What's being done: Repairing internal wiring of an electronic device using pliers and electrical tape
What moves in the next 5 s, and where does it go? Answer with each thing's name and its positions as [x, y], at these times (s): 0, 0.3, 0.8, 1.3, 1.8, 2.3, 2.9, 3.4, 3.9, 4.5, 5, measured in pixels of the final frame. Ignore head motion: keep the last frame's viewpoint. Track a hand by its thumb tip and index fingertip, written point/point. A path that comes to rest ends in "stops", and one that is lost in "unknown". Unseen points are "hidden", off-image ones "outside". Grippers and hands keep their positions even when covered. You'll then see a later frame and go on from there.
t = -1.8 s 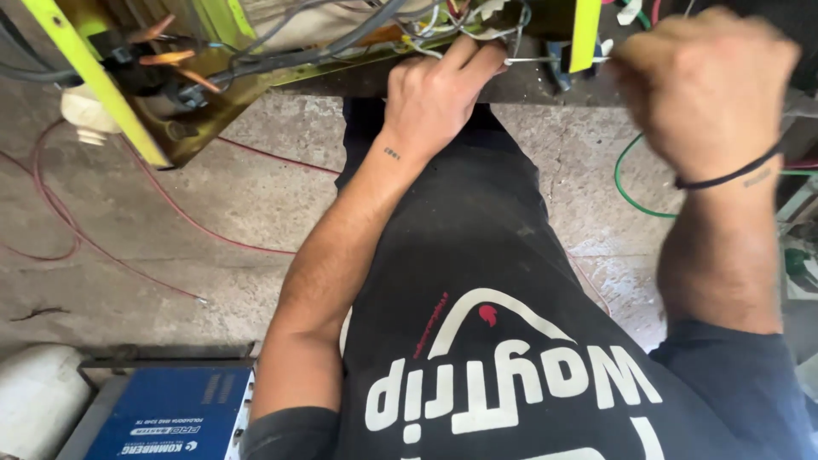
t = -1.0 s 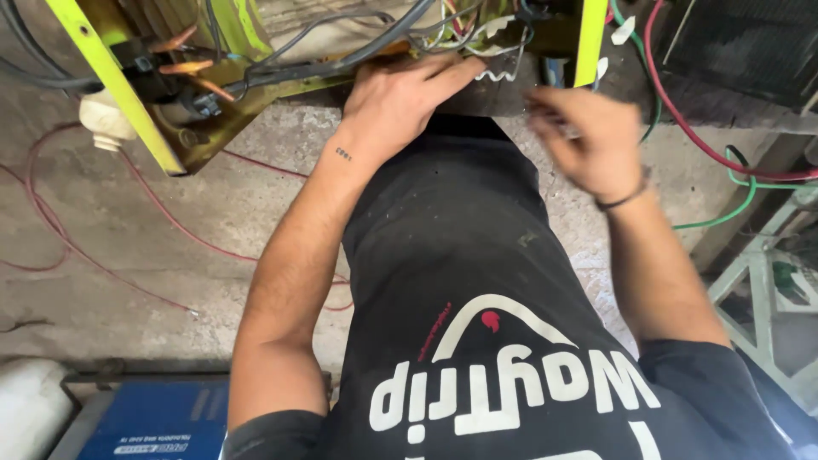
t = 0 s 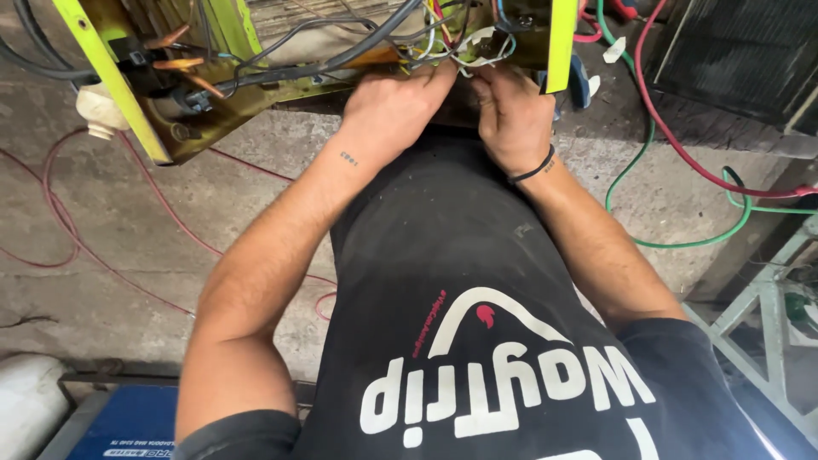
left hand: [429, 87]/[441, 69] [424, 88]/[438, 67] [425, 88]/[443, 66] [425, 70]/[442, 74] [431, 74]/[442, 76] [420, 82]/[435, 68] [418, 93]/[448, 62] [448, 85]/[447, 71] [438, 87]/[449, 69] [441, 85]/[443, 77] [433, 93]/[450, 71]
right hand: [484, 82]/[477, 67] [478, 79]/[475, 71] [474, 78]/[478, 75] [452, 81]/[453, 57] [446, 81]/[447, 73] [448, 85]/[453, 64] [460, 80]/[471, 79] [468, 80]/[477, 78] [468, 80]/[478, 75] [486, 86]/[491, 92] [486, 94]/[466, 56]

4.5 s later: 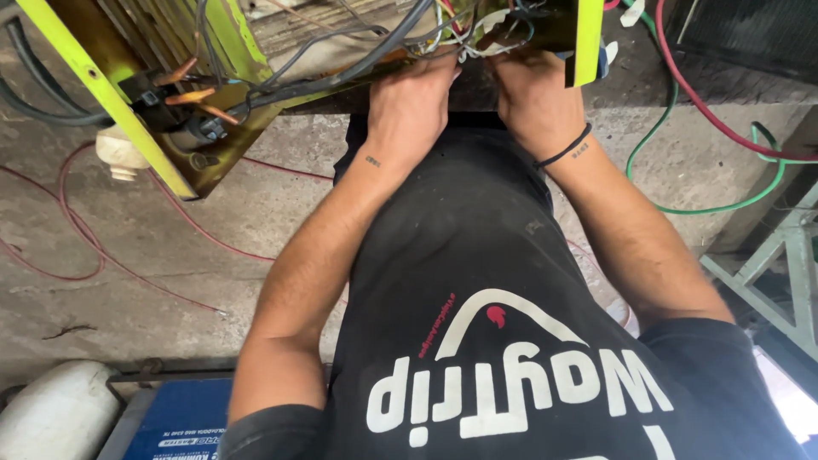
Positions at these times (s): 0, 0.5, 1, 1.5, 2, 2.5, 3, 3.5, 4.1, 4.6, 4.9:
left hand: [453, 73]/[454, 64] [444, 81]/[460, 56] [458, 68]/[459, 53] [423, 85]/[448, 59] [427, 78]/[452, 61] [440, 85]/[468, 44] [454, 72]/[471, 48] [458, 72]/[460, 51] [436, 76]/[450, 69] [443, 78]/[449, 68] [433, 81]/[448, 61]
right hand: [500, 68]/[505, 74] [500, 76]/[477, 40] [485, 61]/[487, 61] [464, 64]/[486, 40] [472, 58]/[486, 58] [490, 68]/[501, 69] [491, 56]/[497, 60] [490, 55]/[490, 54] [456, 75]/[462, 46] [463, 66]/[459, 50] [475, 57]/[486, 40]

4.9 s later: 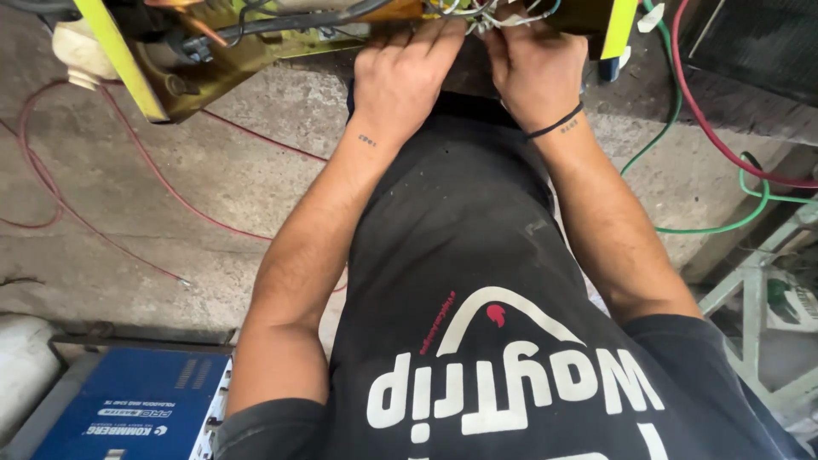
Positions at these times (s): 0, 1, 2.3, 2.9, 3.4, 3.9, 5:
left hand: [437, 42]/[457, 21] [452, 42]/[466, 34] [443, 23]/[451, 45] [445, 31]/[461, 44] [451, 34]/[462, 35] [465, 38]/[469, 26] [478, 22]/[476, 27]
right hand: [484, 27]/[499, 10] [487, 31]/[478, 12] [463, 18]/[488, 22] [481, 25]/[489, 20] [485, 25]/[498, 39] [502, 42]/[506, 30] [510, 24]/[509, 19]

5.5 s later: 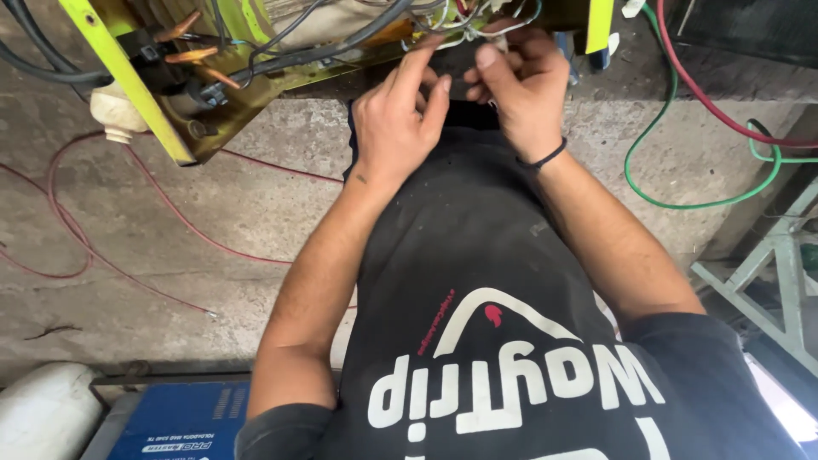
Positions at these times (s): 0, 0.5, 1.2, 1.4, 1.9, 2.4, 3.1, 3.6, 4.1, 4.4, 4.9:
thin white wire: [496, 33] [494, 27] [494, 25] [494, 29] [493, 29] [495, 32] [489, 38] [492, 45] [488, 58] [497, 41] [489, 37]
small white tape label: [498, 42] [502, 25] [498, 16] [499, 16] hidden hidden [495, 29] [492, 37] [495, 36] stops
left hand: [444, 78]/[437, 42] [441, 53]/[434, 10] [439, 27]/[432, 18] [455, 29]/[428, 25] [453, 68]/[455, 33] [477, 64]/[474, 36] [445, 49]/[452, 33] [396, 85]/[401, 71] [438, 82]/[437, 30] [436, 58]/[428, 36] [432, 42]/[420, 35]
right hand: [486, 49]/[492, 37] [489, 29]/[495, 11] [493, 9]/[491, 28] [498, 8]/[497, 16] [521, 57]/[545, 19] [513, 56]/[524, 17] [480, 48]/[469, 36] [480, 52]/[481, 45] [486, 65]/[488, 56] [504, 42]/[508, 42] [457, 32]/[463, 23]

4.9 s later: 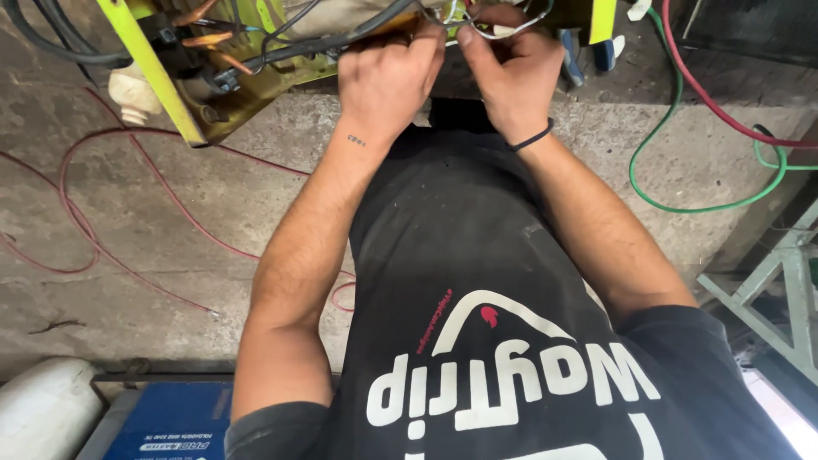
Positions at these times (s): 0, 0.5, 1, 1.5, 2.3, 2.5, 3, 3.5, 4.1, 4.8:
thin white wire: [496, 36] [510, 50] [499, 59] [483, 68] [494, 62] [502, 57] [503, 57] [496, 64] [497, 71] [517, 57]
small white tape label: [505, 32] [517, 46] [516, 53] [486, 68] [490, 73] [493, 75] [495, 76] hidden hidden hidden
left hand: [440, 40]/[428, 33] [434, 37]/[443, 24] [448, 58]/[463, 34] [464, 79]/[444, 80] [474, 78]/[478, 56] [474, 79]/[480, 77] [473, 74]/[485, 66] [474, 74]/[474, 70] [467, 77]/[469, 71] [523, 43]/[501, 51]
right hand: [464, 29]/[470, 21] [480, 49]/[477, 42] [481, 62]/[482, 48] [492, 71]/[491, 71] [498, 82]/[490, 71] [504, 85]/[497, 72] [490, 93]/[490, 81] [489, 73]/[494, 72] [485, 84]/[494, 88] [505, 94]/[498, 97]

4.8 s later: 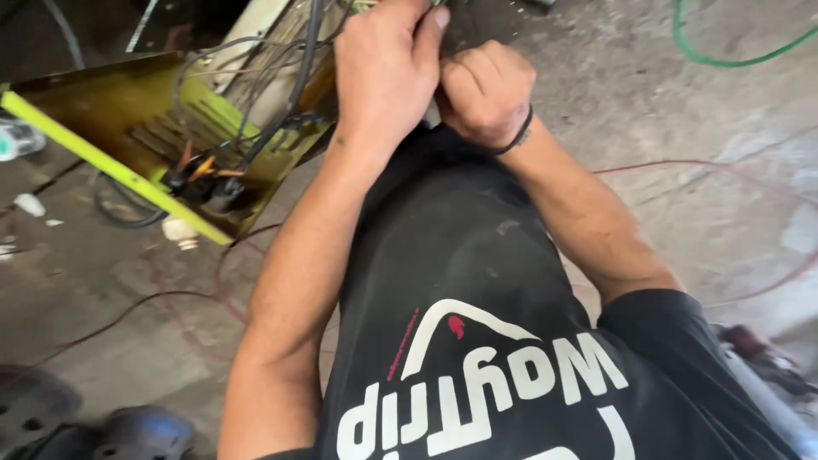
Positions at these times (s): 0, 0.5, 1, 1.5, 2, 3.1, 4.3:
thin white wire: [437, 30] [443, 12] [431, 20] [435, 41] [443, 41] [396, 34] [419, 53]
left hand: [437, 13]/[426, 32] [437, 40]/[449, 26] [430, 48]/[438, 14] [416, 76]/[415, 42] [410, 73]/[412, 40] [376, 72]/[379, 50] [410, 79]/[428, 55]
right hand: [443, 69]/[446, 73] [459, 108]/[462, 110] [602, 88]/[591, 85] [454, 30]/[427, 11] [452, 30]/[439, 27] [414, 18]/[405, 2] [450, 75]/[445, 57]

